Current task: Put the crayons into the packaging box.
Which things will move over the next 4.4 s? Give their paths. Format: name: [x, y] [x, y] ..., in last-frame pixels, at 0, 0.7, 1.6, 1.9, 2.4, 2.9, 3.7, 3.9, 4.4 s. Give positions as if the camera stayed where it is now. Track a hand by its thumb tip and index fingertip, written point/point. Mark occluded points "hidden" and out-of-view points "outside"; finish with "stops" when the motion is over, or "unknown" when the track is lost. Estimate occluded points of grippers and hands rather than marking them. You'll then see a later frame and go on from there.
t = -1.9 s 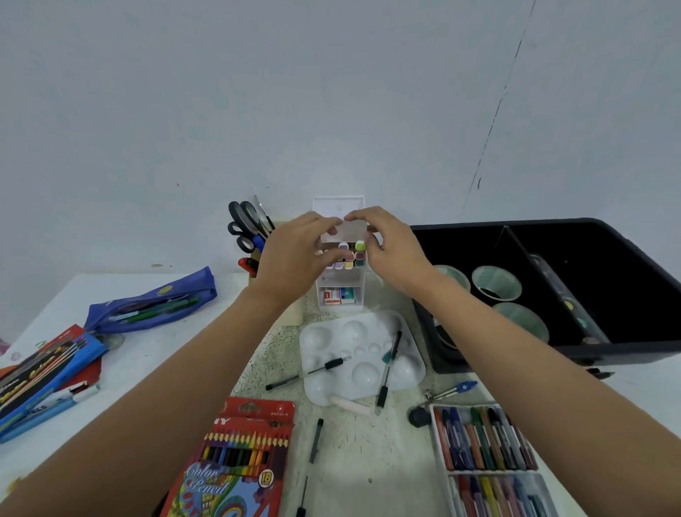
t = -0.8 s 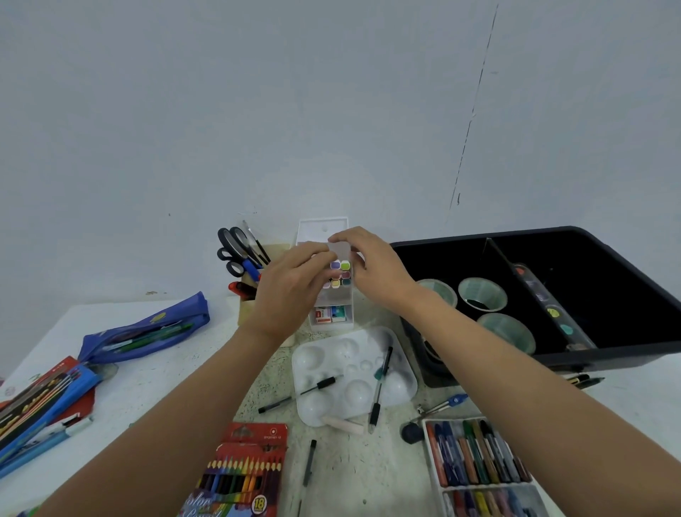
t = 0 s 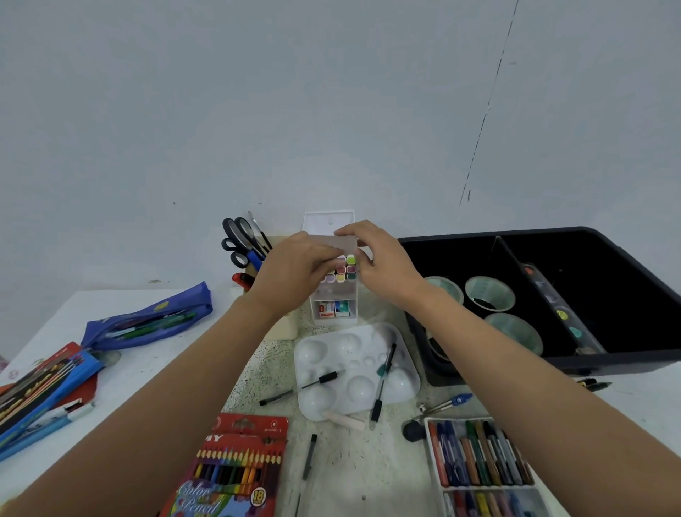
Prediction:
black ballpoint pen: [299, 388] [301, 389] [219, 303] [203, 315] [214, 279] [226, 289] [240, 305] stops
black ballpoint pen: [383, 384] [376, 405] [307, 330] [272, 296] [277, 288] [280, 288] [242, 314] [235, 313] [235, 313]
black ballpoint pen: [304, 475] [304, 475] [304, 475] [304, 475] [304, 475] [304, 475] [304, 475] [304, 475] [301, 500]
left hand: [345, 256]/[341, 263] [294, 387]/[299, 376] [212, 311]/[224, 319] [205, 311]/[205, 315] [221, 271]/[221, 283] [229, 286]/[232, 292] [218, 323]/[217, 317] [187, 388]/[182, 392] [198, 432]/[193, 411]
right hand: [361, 253]/[337, 235] [385, 378]/[360, 368] [297, 303]/[290, 294] [275, 286]/[267, 282] [274, 270]/[272, 267] [274, 294]/[261, 298] [251, 316]/[250, 308] [277, 393]/[284, 402] [301, 461]/[303, 448]

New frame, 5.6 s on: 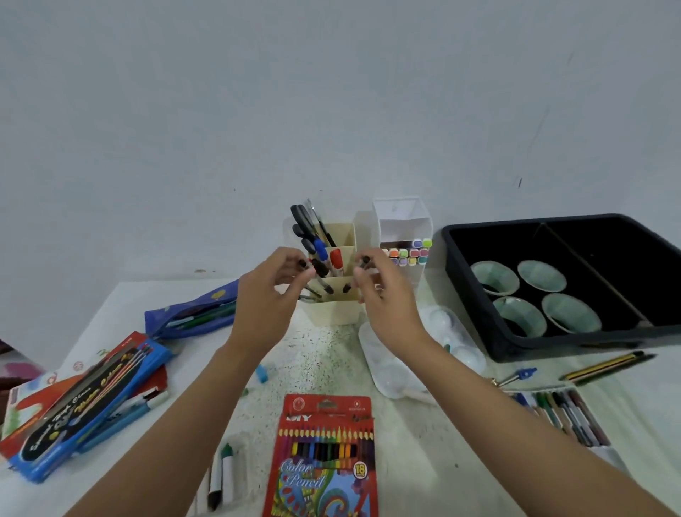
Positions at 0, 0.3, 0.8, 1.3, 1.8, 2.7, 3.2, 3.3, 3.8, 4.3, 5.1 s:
black ballpoint pen: [355, 275] [338, 282] [322, 282] hidden hidden hidden hidden hidden hidden hidden hidden
black ballpoint pen: [316, 277] [311, 285] [305, 294] hidden hidden hidden hidden hidden hidden hidden hidden
small round black sharpener: [491, 403] [491, 403] [491, 403] [491, 403] [491, 403] [462, 399] [448, 389] [443, 386] [307, 383] [181, 343] [200, 320]
blue and metal drawing compass: [515, 377] [515, 377] [515, 377] [515, 377] [513, 377] [509, 375] [494, 373] [482, 369] [369, 365] [251, 340] [221, 311]
blue pencil pouch: [195, 312] [195, 312] [195, 312] [195, 312] [195, 312] [195, 312] [195, 312] [195, 312] [195, 312] [195, 312] [221, 300]
left hand: [313, 272]/[307, 265] [318, 292]/[317, 285] [317, 293]/[315, 287] [319, 305]/[316, 296] [479, 405]/[481, 394] [468, 411]/[476, 397] [454, 401]/[463, 385] [448, 396]/[456, 382] [312, 392]/[316, 376] [182, 348]/[185, 339] [185, 322]/[192, 315]
right hand: [358, 266]/[349, 259] [335, 278]/[331, 272] [322, 288]/[320, 283] [357, 315]/[350, 301] [513, 393]/[501, 380] [540, 385]/[519, 383] [516, 386]/[502, 382] [511, 386]/[496, 384] [387, 369]/[364, 363] [253, 342]/[242, 339] [229, 312]/[219, 309]

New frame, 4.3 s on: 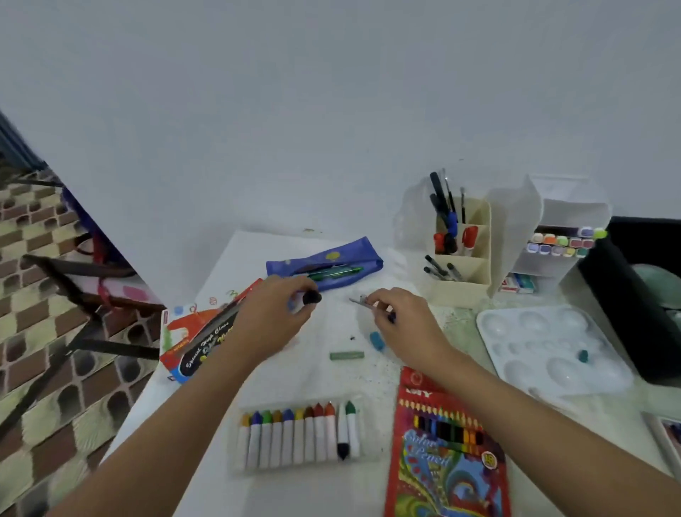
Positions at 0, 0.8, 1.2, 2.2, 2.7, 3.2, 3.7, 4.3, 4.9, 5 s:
small round black sharpener: [311, 297] [317, 277] [318, 279] [323, 278] [323, 278] [323, 278] [323, 278] hidden hidden hidden
blue and metal drawing compass: [371, 306] [335, 271] [329, 268] [329, 268] hidden hidden hidden hidden hidden hidden
small light blue eraser: [377, 340] [377, 340] [377, 340] [349, 256] hidden hidden hidden hidden hidden hidden
green crayon: [347, 355] [347, 355] [347, 355] [347, 355] [347, 355] [347, 355] [363, 348] [576, 388] outside outside
left hand: [312, 302]/[315, 294] [304, 277]/[312, 271] [316, 277]/[318, 248] [298, 248]/[304, 244] [293, 261]/[295, 261] [325, 317]/[332, 315] [351, 350]/[349, 352] [527, 396]/[529, 397] outside outside
right hand: [376, 308]/[364, 304] [345, 275]/[336, 270] [344, 267]/[346, 251] [352, 261]/[353, 257] [345, 290]/[341, 286] [356, 330]/[352, 326] [373, 354]/[370, 349] [583, 358]/[579, 379] outside outside

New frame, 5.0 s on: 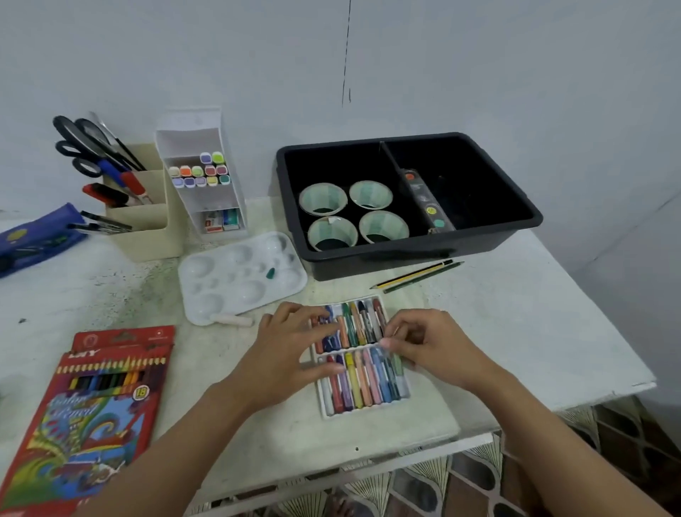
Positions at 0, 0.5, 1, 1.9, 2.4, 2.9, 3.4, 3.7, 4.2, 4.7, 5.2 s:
green crayon: [396, 360] [377, 369] [372, 362] [245, 336] stops
white tray of crayons: [356, 352] [356, 352] [356, 352] [330, 348] [284, 344] [131, 330] [30, 319] [44, 313] [19, 307] [22, 301] [29, 301]
left hand: [345, 365]/[343, 324] [327, 361]/[324, 318] [325, 360]/[321, 317] [316, 356]/[307, 343] [258, 349]/[245, 323] [89, 328]/[81, 307] outside outside outside outside outside
right hand: [381, 343]/[385, 344] [364, 364]/[367, 353] [373, 377]/[372, 356] [343, 340]/[352, 324] [308, 320]/[323, 312] [155, 303]/[183, 290] [45, 276]/[95, 272] [32, 268]/[111, 270] [33, 268]/[67, 262] [52, 268]/[52, 266] [56, 269]/[54, 267]

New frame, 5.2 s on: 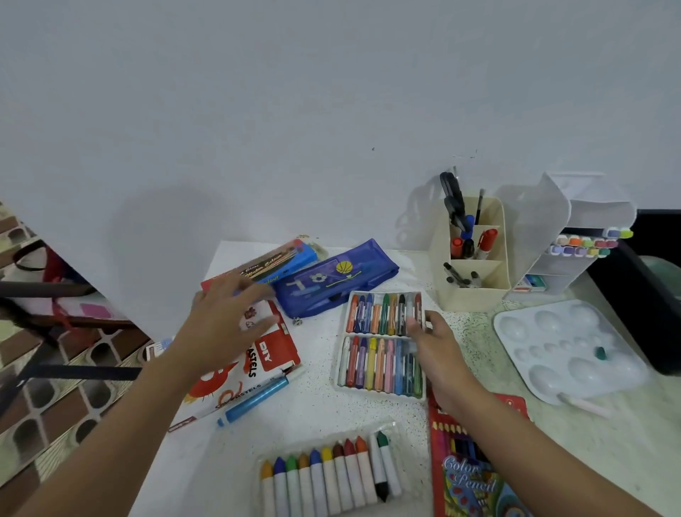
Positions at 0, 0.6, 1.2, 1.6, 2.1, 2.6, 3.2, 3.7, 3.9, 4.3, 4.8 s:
white tray of crayons: [383, 340] [386, 345] [407, 343] [408, 343] [391, 345] [381, 345] [389, 343] [388, 342] stops
red and white oil pastels box: [234, 362] [241, 376] [293, 409] [288, 410] [288, 412] [278, 421] [290, 417] [304, 415] [309, 407] [310, 399] [309, 396]
left hand: [276, 317]/[276, 289] [295, 390]/[281, 324] [345, 419]/[356, 349] [332, 399]/[334, 363] [334, 388]/[340, 375] [327, 417]/[340, 389] [346, 387]/[352, 362] [358, 388]/[365, 368] [361, 380]/[367, 360] [365, 373]/[367, 353] [360, 373]/[354, 313]
right hand: [411, 314]/[405, 311] [414, 327]/[416, 317] [436, 334]/[444, 325] [437, 334]/[445, 322] [415, 344]/[426, 335] [395, 358]/[410, 345] [393, 363]/[407, 339] [391, 365]/[410, 336] [387, 356]/[407, 335] [387, 355]/[406, 334] [416, 335]/[409, 333]

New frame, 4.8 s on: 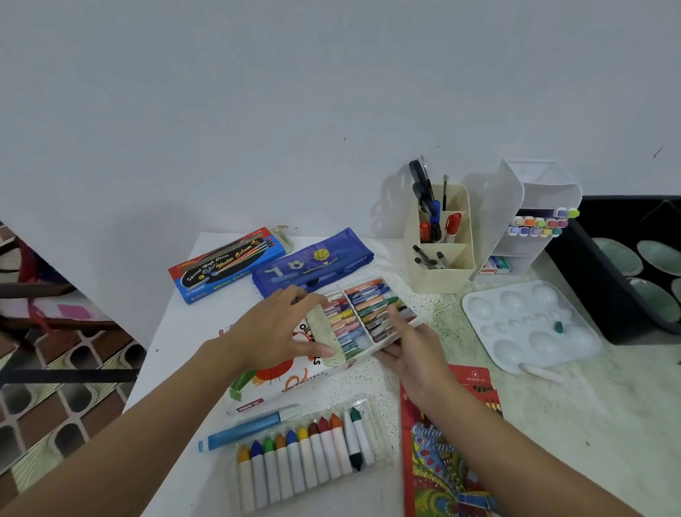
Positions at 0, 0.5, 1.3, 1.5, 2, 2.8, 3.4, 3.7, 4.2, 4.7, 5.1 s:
white tray of crayons: [360, 319] [360, 322] [357, 317] [357, 313] [363, 312] [380, 317] [383, 319] [385, 318] [367, 325] [360, 327] [360, 329]
red and white oil pastels box: [281, 365] [277, 366] [271, 357] [270, 353] [274, 346] [270, 335] [273, 338] [274, 341] [287, 344] stops
left hand: [333, 349]/[329, 296] [331, 370]/[326, 304] [327, 374]/[323, 287] [326, 366]/[318, 280] [330, 367]/[329, 281] [310, 372]/[325, 276] [319, 376]/[335, 283] [321, 371]/[333, 278] [337, 374]/[344, 284] [350, 364]/[340, 284] [351, 369]/[340, 290]
right hand: [387, 313]/[382, 313] [392, 315]/[395, 307] [392, 313]/[382, 280] [393, 314]/[387, 282] [392, 312]/[370, 308] [399, 320]/[379, 303] [406, 321]/[385, 306] [409, 319]/[386, 304] [376, 328]/[367, 308] [373, 311]/[368, 297] [388, 312]/[373, 304]

